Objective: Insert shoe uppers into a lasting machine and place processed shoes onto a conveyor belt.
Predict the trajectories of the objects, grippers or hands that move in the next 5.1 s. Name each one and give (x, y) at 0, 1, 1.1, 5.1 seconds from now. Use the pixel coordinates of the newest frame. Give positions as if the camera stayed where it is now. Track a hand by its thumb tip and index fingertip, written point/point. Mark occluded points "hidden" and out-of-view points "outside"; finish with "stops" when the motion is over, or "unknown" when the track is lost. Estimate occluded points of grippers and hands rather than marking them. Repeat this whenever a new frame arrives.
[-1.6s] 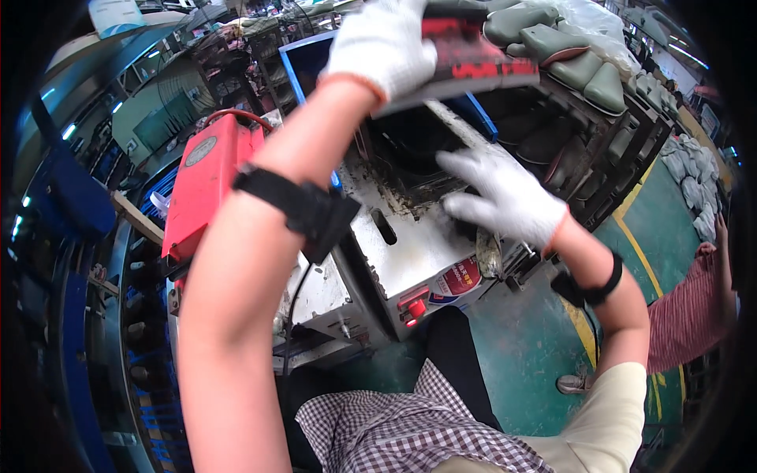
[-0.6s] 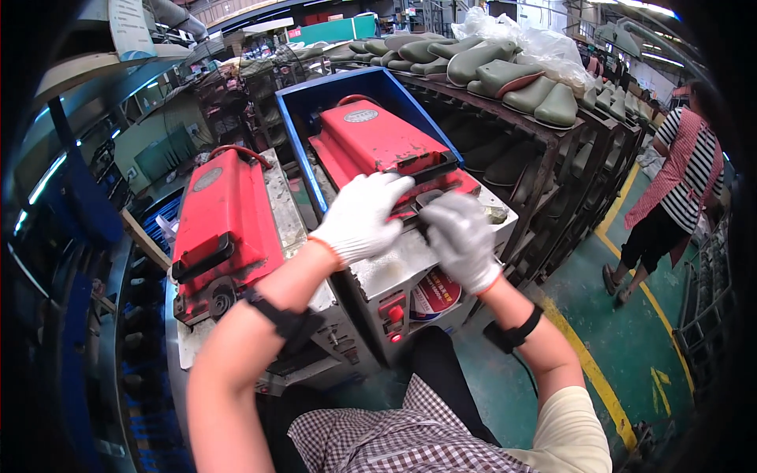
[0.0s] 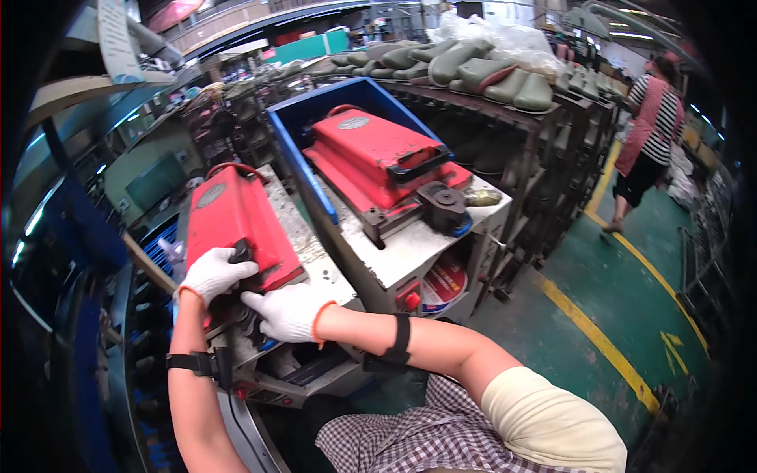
black cam latch with taped handle: (237, 310) (249, 317) (257, 317) hidden
left hand: (255, 268)/(242, 273) (268, 257)/(247, 254) (272, 250)/(251, 246) outside/(269, 470)
right hand: (270, 323)/(256, 300) (275, 314)/(261, 284) (279, 310)/(265, 281) unknown

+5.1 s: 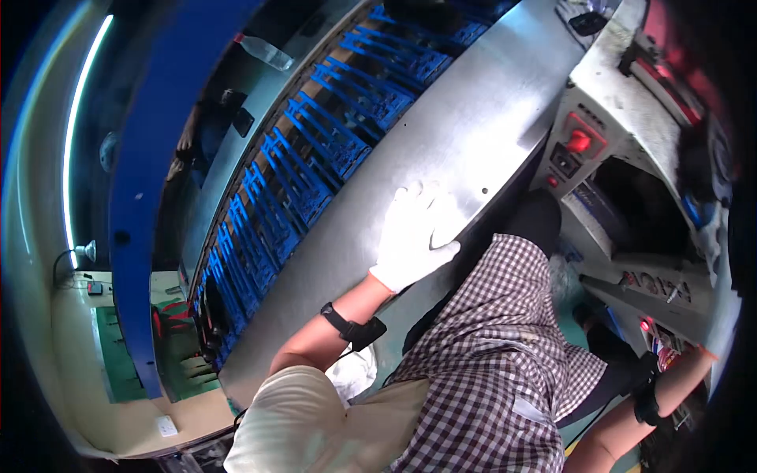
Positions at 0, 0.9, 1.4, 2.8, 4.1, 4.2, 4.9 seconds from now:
black cam latch with taped handle: hidden (702, 153) (718, 170) (703, 157) (710, 153) (712, 156) (711, 173)
black shoe on a last: (214, 307) (214, 307) (214, 307) (214, 307) (270, 146) (275, 145) (263, 128)
left hand: (450, 248)/(447, 202) (497, 205)/(499, 162) (515, 200)/(514, 152) (507, 191)/(507, 151) (313, 120)/(292, 136) (296, 122)/(281, 142) unknown

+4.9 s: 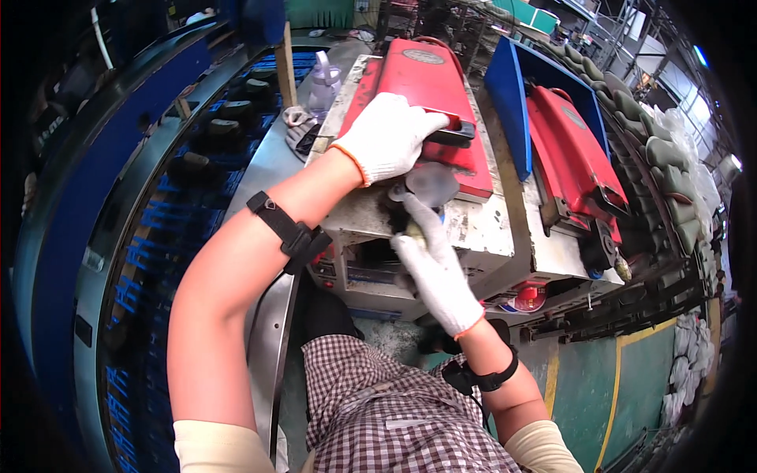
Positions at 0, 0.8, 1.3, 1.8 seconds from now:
red press lid with black handle: (420, 106) (483, 17) (447, 6) (447, 6)
black shoe on a last: hidden (411, 109) (421, 111) (235, 196)
left hand: (420, 145)/(439, 124) (447, 19)/outside (365, 124)/(382, 112) (211, 171)/(214, 173)
right hand: (397, 243)/(407, 203) (390, 112)/(422, 84) (422, 145)/(447, 94) (515, 176)/(511, 151)

